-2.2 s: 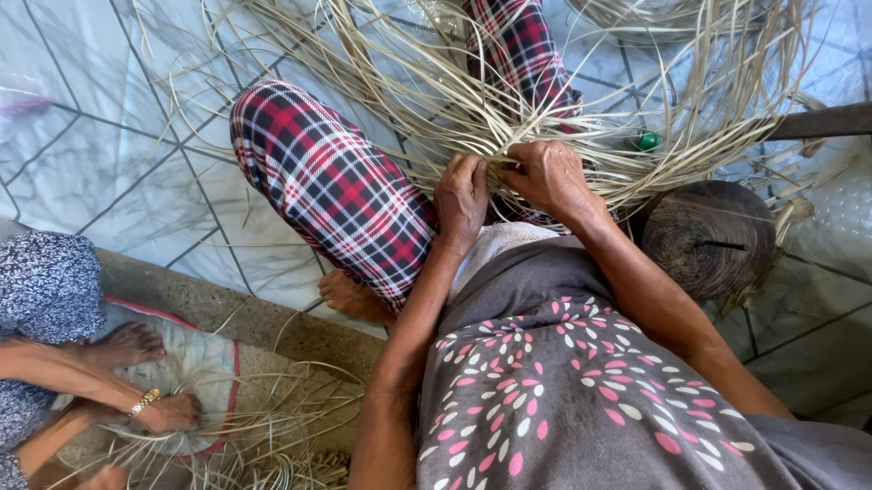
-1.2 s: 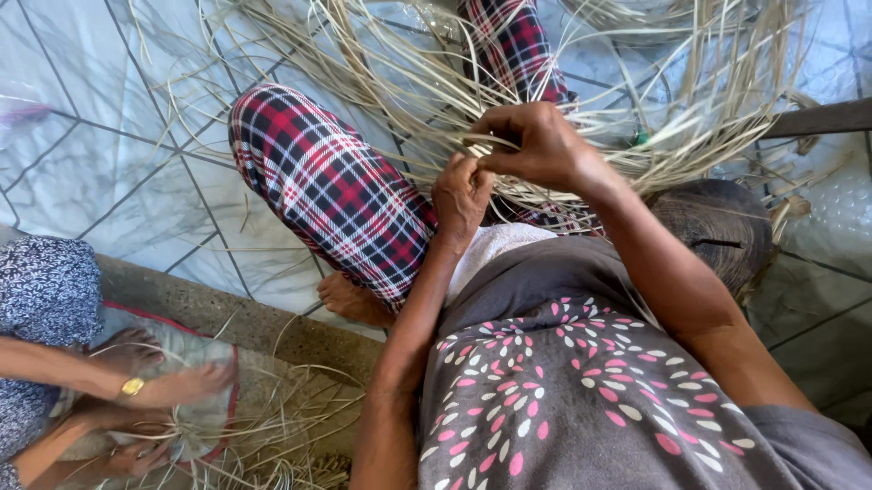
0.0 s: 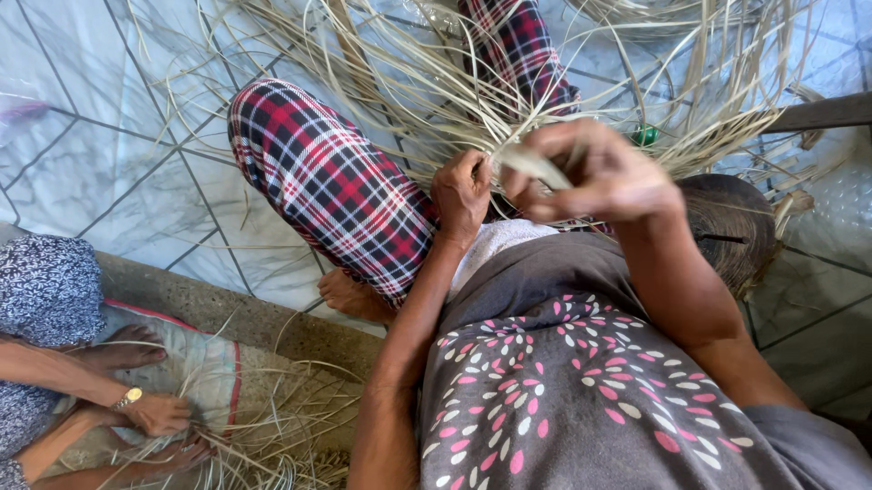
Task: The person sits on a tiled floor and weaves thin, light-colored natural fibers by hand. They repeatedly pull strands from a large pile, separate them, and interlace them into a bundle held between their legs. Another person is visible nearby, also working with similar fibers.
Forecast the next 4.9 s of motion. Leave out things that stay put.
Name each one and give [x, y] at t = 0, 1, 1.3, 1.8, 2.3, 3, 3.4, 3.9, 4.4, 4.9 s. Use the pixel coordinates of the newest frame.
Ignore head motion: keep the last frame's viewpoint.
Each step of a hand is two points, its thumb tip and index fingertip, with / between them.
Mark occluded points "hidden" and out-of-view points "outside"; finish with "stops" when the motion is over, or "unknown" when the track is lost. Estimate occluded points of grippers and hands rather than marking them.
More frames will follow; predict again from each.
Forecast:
left hand: [486, 159]/[487, 163] [495, 160]/[493, 170] [489, 162]/[483, 182] [496, 162]/[498, 167] [488, 161]/[488, 167] [492, 159]/[489, 165] [492, 161]/[481, 182] [500, 159]/[500, 162] [490, 155]/[488, 162] [491, 162]/[491, 160]
right hand: [540, 216]/[519, 187] [496, 155]/[496, 158] [482, 141]/[495, 146] [497, 169]/[504, 158] [516, 203]/[512, 180] [509, 167]/[512, 160] [485, 154]/[500, 154] [500, 156]/[523, 158] [514, 181]/[526, 172] [519, 177]/[529, 174]

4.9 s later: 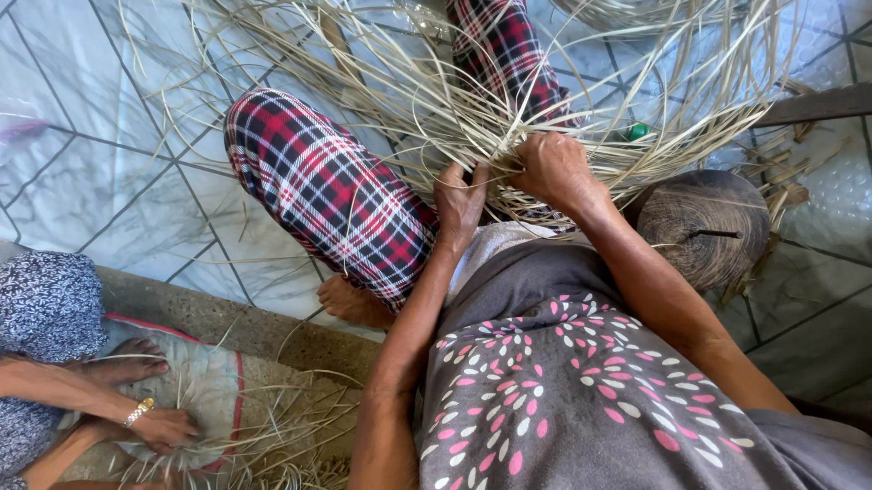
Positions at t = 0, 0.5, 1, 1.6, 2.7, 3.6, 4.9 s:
left hand: [484, 165]/[484, 163] [497, 163]/[492, 173] [497, 165]/[493, 165] [487, 168]/[480, 183] [506, 167]/[494, 172] [498, 162]/[491, 184] [482, 157]/[484, 135]
right hand: [512, 179]/[522, 176] [480, 155]/[495, 131] [489, 151]/[509, 146] [506, 189]/[530, 189] [491, 130]/[503, 136] [513, 177]/[529, 172] unknown

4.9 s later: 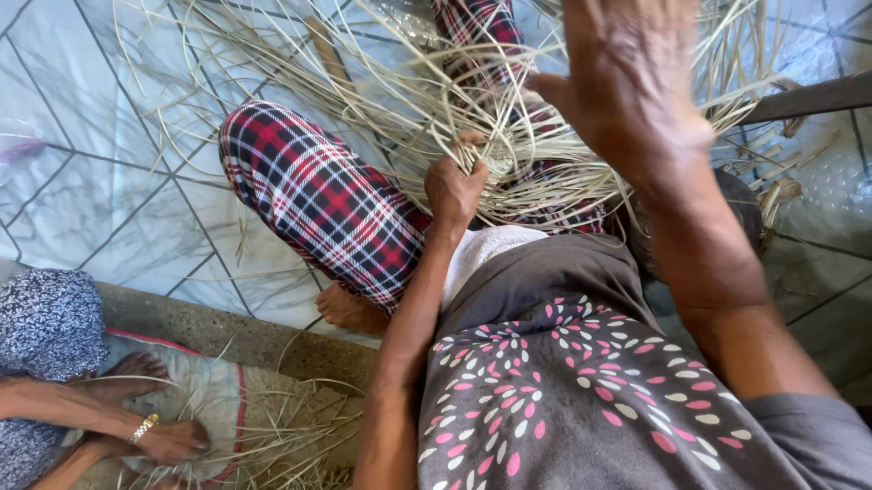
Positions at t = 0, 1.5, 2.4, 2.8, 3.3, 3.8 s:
partly woven straw piece with long loose strands: [496, 163] [484, 117] [474, 110] [479, 135] [475, 122] [451, 121]
left hand: [473, 161]/[475, 139] outside outside [146, 12]/[110, 41] [454, 150]/[415, 150] [415, 115]/[425, 122]

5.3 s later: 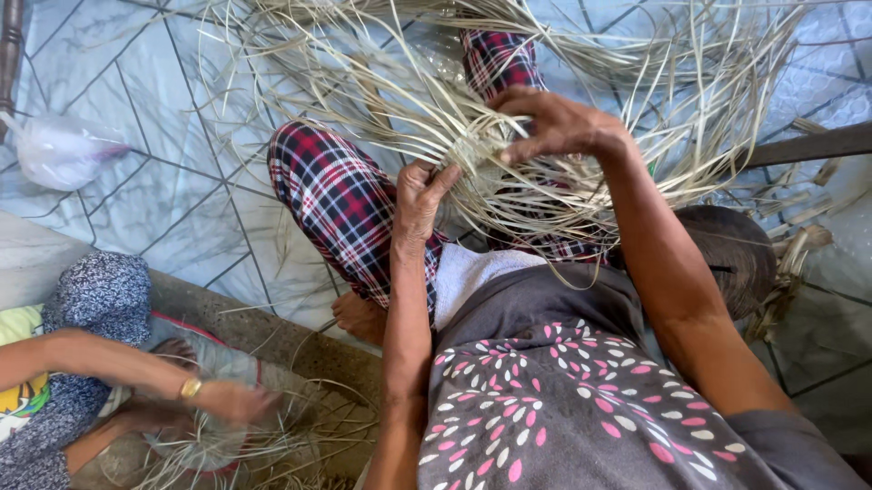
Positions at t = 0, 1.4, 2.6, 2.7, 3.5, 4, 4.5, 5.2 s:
partly woven straw piece with long loose strands: [476, 152] [510, 135] [503, 144] [500, 143] [513, 92] stops
left hand: [460, 167]/[459, 176] [472, 194]/[468, 194] [468, 186]/[473, 206] [462, 183]/[467, 201] [502, 194]/[506, 187] [553, 186]/[549, 142] [522, 179]/[508, 151] [459, 168]/[476, 163]
right hand: [505, 152]/[485, 109] [551, 123]/[552, 113] [528, 128]/[541, 113] [526, 125]/[542, 114] [543, 77]/[544, 81] [547, 89]/[548, 93] [557, 73]/[555, 79] [554, 72]/[555, 76]

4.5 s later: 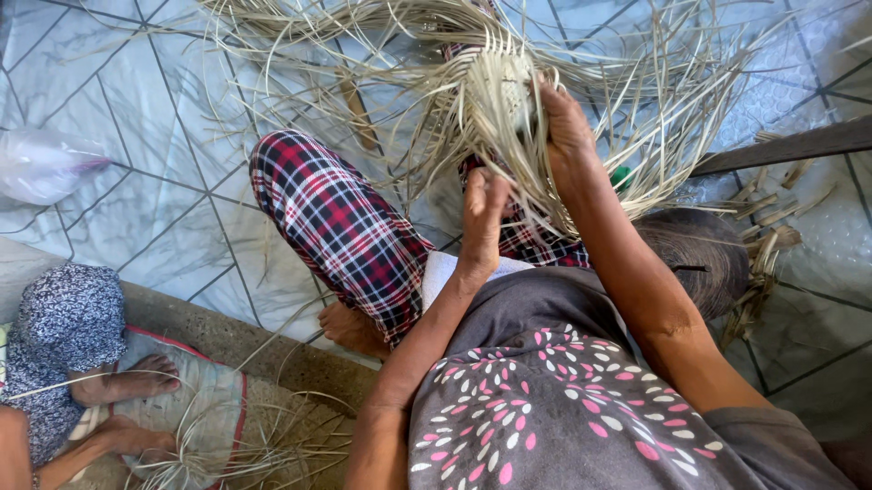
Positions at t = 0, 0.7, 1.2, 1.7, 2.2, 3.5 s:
partly woven straw piece with long loose strands: [500, 95] [496, 98] [495, 97] [479, 108] [483, 105] [499, 108]
left hand: [503, 182]/[490, 157] [442, 172]/[459, 168] [478, 170]/[476, 158] [488, 155]/[479, 138] [481, 147]/[479, 149] [481, 183]/[479, 157]
right hand: [534, 82]/[533, 88] [531, 82]/[532, 85] [534, 87]/[529, 97] [527, 94]/[525, 102] [529, 91]/[529, 98] [526, 110]/[532, 99]

